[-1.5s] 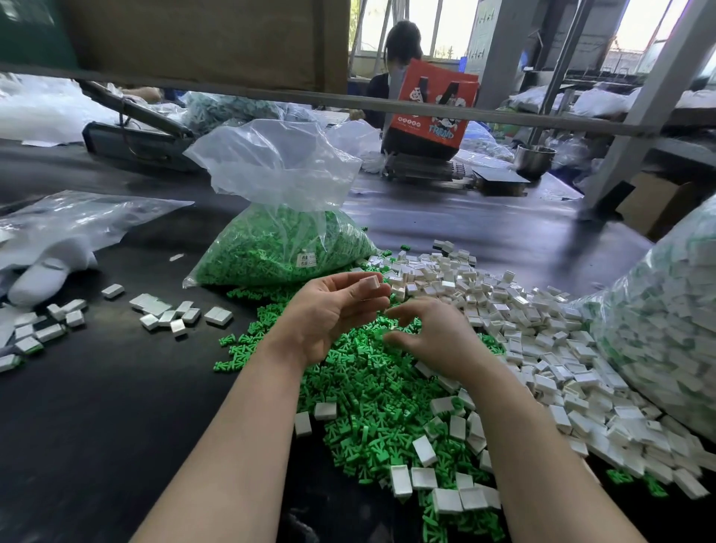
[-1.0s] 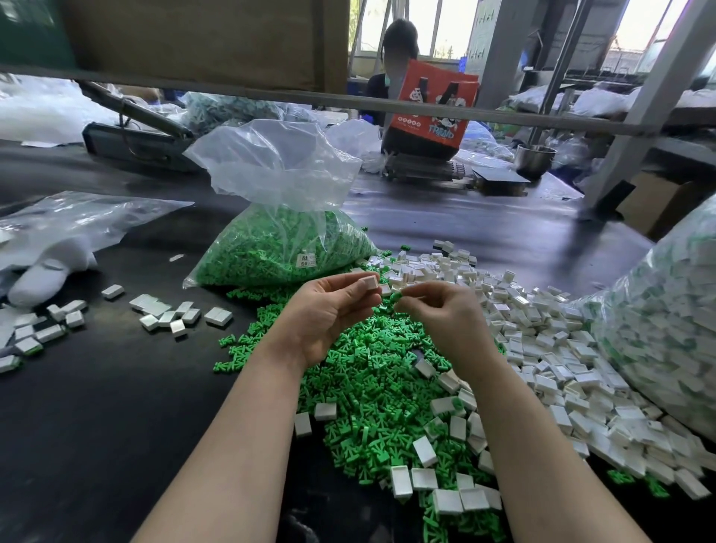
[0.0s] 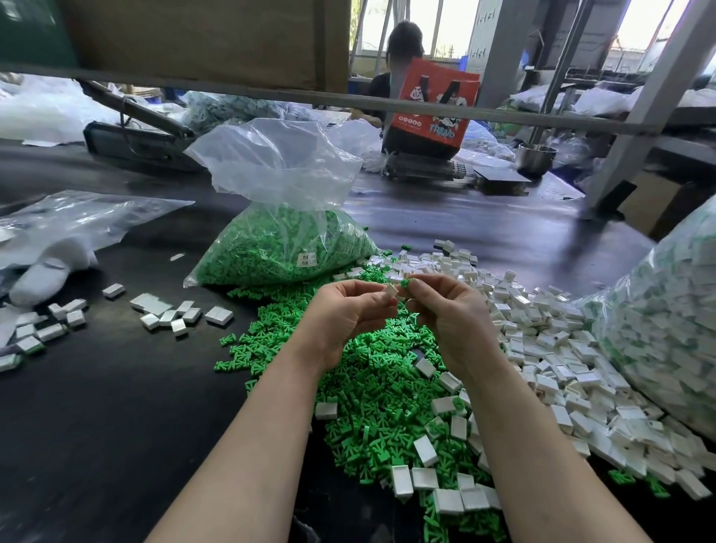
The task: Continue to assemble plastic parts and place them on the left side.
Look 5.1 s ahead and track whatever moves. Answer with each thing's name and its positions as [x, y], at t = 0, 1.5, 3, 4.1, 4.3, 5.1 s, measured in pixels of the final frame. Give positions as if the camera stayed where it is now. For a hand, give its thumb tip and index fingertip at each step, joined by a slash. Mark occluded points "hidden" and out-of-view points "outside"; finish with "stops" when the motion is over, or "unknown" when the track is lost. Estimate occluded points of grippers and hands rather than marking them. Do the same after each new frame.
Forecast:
white rectangular plastic housing: [389, 291] [383, 317] [391, 300] [384, 310] [383, 316] [388, 305]
small green plastic clip: [404, 284] [390, 317] [397, 297] [390, 310] [388, 317] [393, 304]
left hand: [394, 293]/[390, 291] [382, 314]/[389, 315] [390, 302]/[391, 297] [382, 310]/[389, 305] [380, 315]/[388, 310] [384, 307]/[392, 299]
right hand: [408, 286]/[407, 282] [389, 319]/[391, 322] [400, 301]/[403, 292] [388, 315]/[391, 315] [386, 321]/[389, 322] [386, 313]/[389, 310]

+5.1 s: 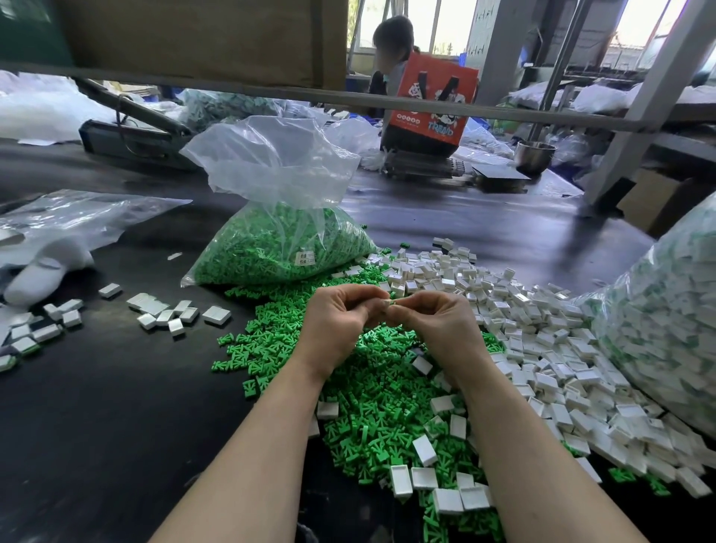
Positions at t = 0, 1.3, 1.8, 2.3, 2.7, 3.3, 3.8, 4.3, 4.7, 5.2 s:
white rectangular plastic housing: [387, 303] hidden hidden hidden hidden hidden hidden [159, 329] stops
left hand: [382, 305]/[391, 298] [395, 300]/[398, 296] [399, 304]/[402, 300] [402, 304]/[406, 299] [400, 305]/[407, 301] [342, 274]/[342, 273] [192, 307]/[196, 300] [273, 269]/[277, 270] [353, 291]/[355, 296] [361, 300]/[363, 303]
right hand: [384, 312]/[388, 309] [395, 288]/[374, 306] [394, 292]/[377, 301] [397, 294]/[379, 297] [399, 292]/[380, 298] [419, 274]/[388, 301] [427, 281]/[413, 292] [426, 305]/[427, 292] [435, 315]/[422, 300] [454, 316]/[448, 313]

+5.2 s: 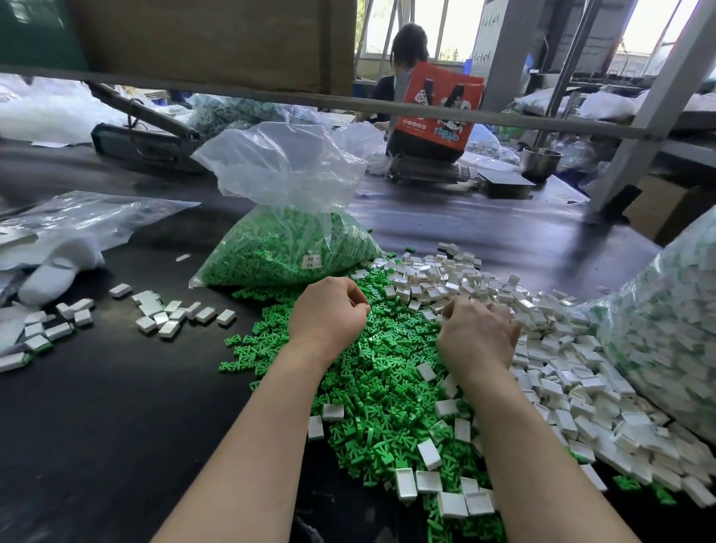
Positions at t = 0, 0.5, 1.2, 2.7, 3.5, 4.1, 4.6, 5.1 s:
white rectangular plastic housing: hidden [394, 293] [378, 285] [394, 295] [402, 294] [397, 304] [392, 320] [392, 323]
small green plastic clip: hidden hidden hidden [403, 296] [410, 286] [403, 300] [396, 320] [396, 322]
left hand: [367, 303]/[369, 306] [404, 303]/[405, 291] [394, 293]/[378, 286] [397, 297]/[391, 296] [404, 299]/[402, 295] [393, 308]/[397, 298] [389, 323]/[394, 313] [386, 325]/[392, 318]
right hand: [459, 321]/[453, 318] [395, 303]/[398, 293] [383, 328]/[386, 315] [407, 296]/[407, 290] [414, 291]/[410, 292] [398, 310]/[398, 310] [394, 326]/[395, 325] [395, 328]/[395, 326]

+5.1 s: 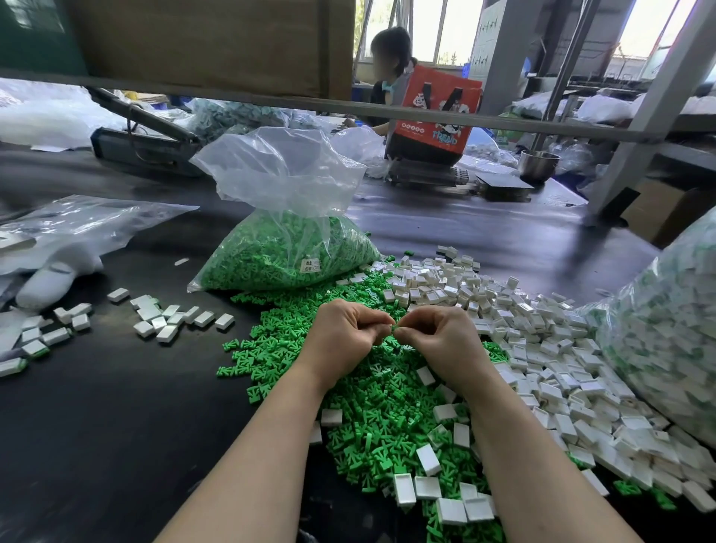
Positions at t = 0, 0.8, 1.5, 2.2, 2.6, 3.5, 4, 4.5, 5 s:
white rectangular plastic housing: [390, 327] [392, 308] [394, 305] [392, 309] [391, 319] [392, 316] [392, 314] [392, 310] hidden
small green plastic clip: [395, 326] [398, 306] [399, 304] [398, 305] [395, 318] hidden hidden hidden hidden
left hand: [385, 329]/[391, 321] [388, 316]/[394, 301] [392, 311]/[397, 301] [392, 313]/[397, 303] [387, 322]/[396, 312] [384, 329]/[394, 321] [385, 318]/[396, 310] [389, 320]/[398, 308] [401, 313]/[403, 299]
right hand: [394, 331]/[394, 330] [401, 311]/[402, 308] [402, 308]/[407, 301] [396, 315]/[399, 310] [392, 326]/[394, 327] [392, 334]/[395, 338] [392, 324]/[392, 321] [397, 310]/[397, 312] [414, 280]/[386, 339]

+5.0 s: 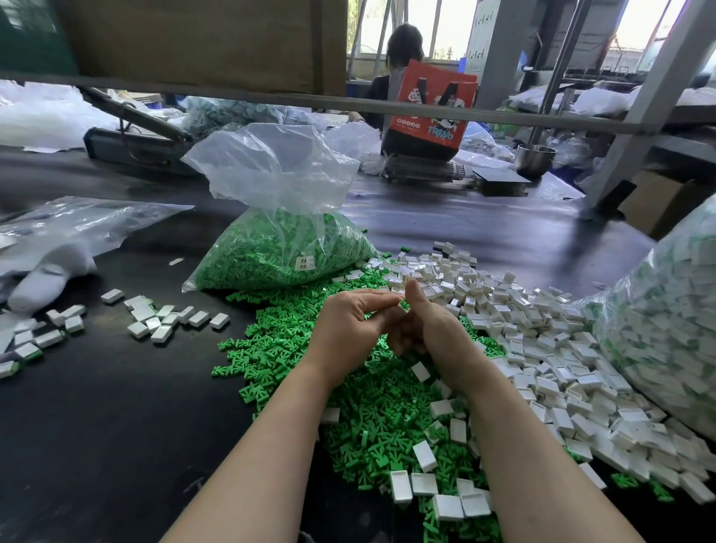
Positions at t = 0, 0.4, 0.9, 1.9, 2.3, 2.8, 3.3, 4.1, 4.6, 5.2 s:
white rectangular plastic housing: hidden hidden hidden [402, 299] [393, 296] [396, 300] [319, 308] [208, 318] stops
left hand: [396, 309]/[398, 295] [395, 310]/[401, 292] [396, 310]/[399, 295] [399, 306]/[401, 295] [392, 302]/[393, 294] [392, 305]/[396, 295] [258, 291]/[255, 290] [322, 280]/[329, 282] [369, 308]/[375, 309] [394, 302]/[392, 287]
right hand: [409, 276]/[382, 336] [408, 282]/[393, 338] [408, 282]/[388, 337] [412, 283]/[380, 325] [401, 297]/[398, 298] [399, 300]/[395, 304] [414, 294]/[413, 297] [465, 327]/[463, 316] [460, 329]/[452, 313] [393, 299]/[393, 291]

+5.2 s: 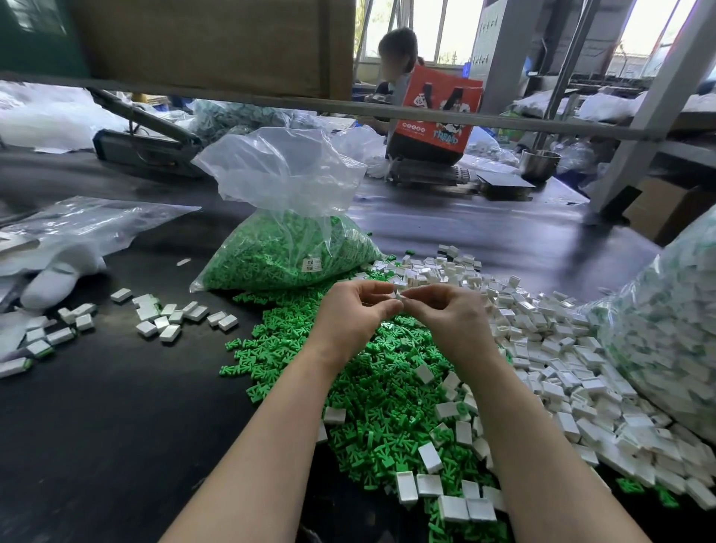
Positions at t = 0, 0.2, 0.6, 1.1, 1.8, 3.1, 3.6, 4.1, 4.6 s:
white rectangular plastic housing: [397, 296] [396, 293] [380, 286] [376, 283] [392, 292] [388, 323] [389, 322] [390, 316] [393, 313]
small green plastic clip: hidden hidden hidden [403, 295] [402, 289] [397, 323] [397, 322] [396, 319] [398, 313]
left hand: [400, 305]/[398, 289] [398, 301]/[400, 288] [385, 289]/[386, 283] [381, 287]/[380, 280] [398, 296]/[393, 292] [387, 325]/[390, 322] [385, 326]/[393, 321] [389, 321]/[396, 312] [389, 317]/[396, 307]
right hand: [398, 301]/[399, 294] [398, 303]/[397, 291] [385, 339]/[382, 337] [405, 298]/[402, 283] [408, 293]/[407, 285] [395, 329]/[397, 330] [397, 329]/[396, 328] [396, 325]/[397, 323] [397, 322]/[396, 319]

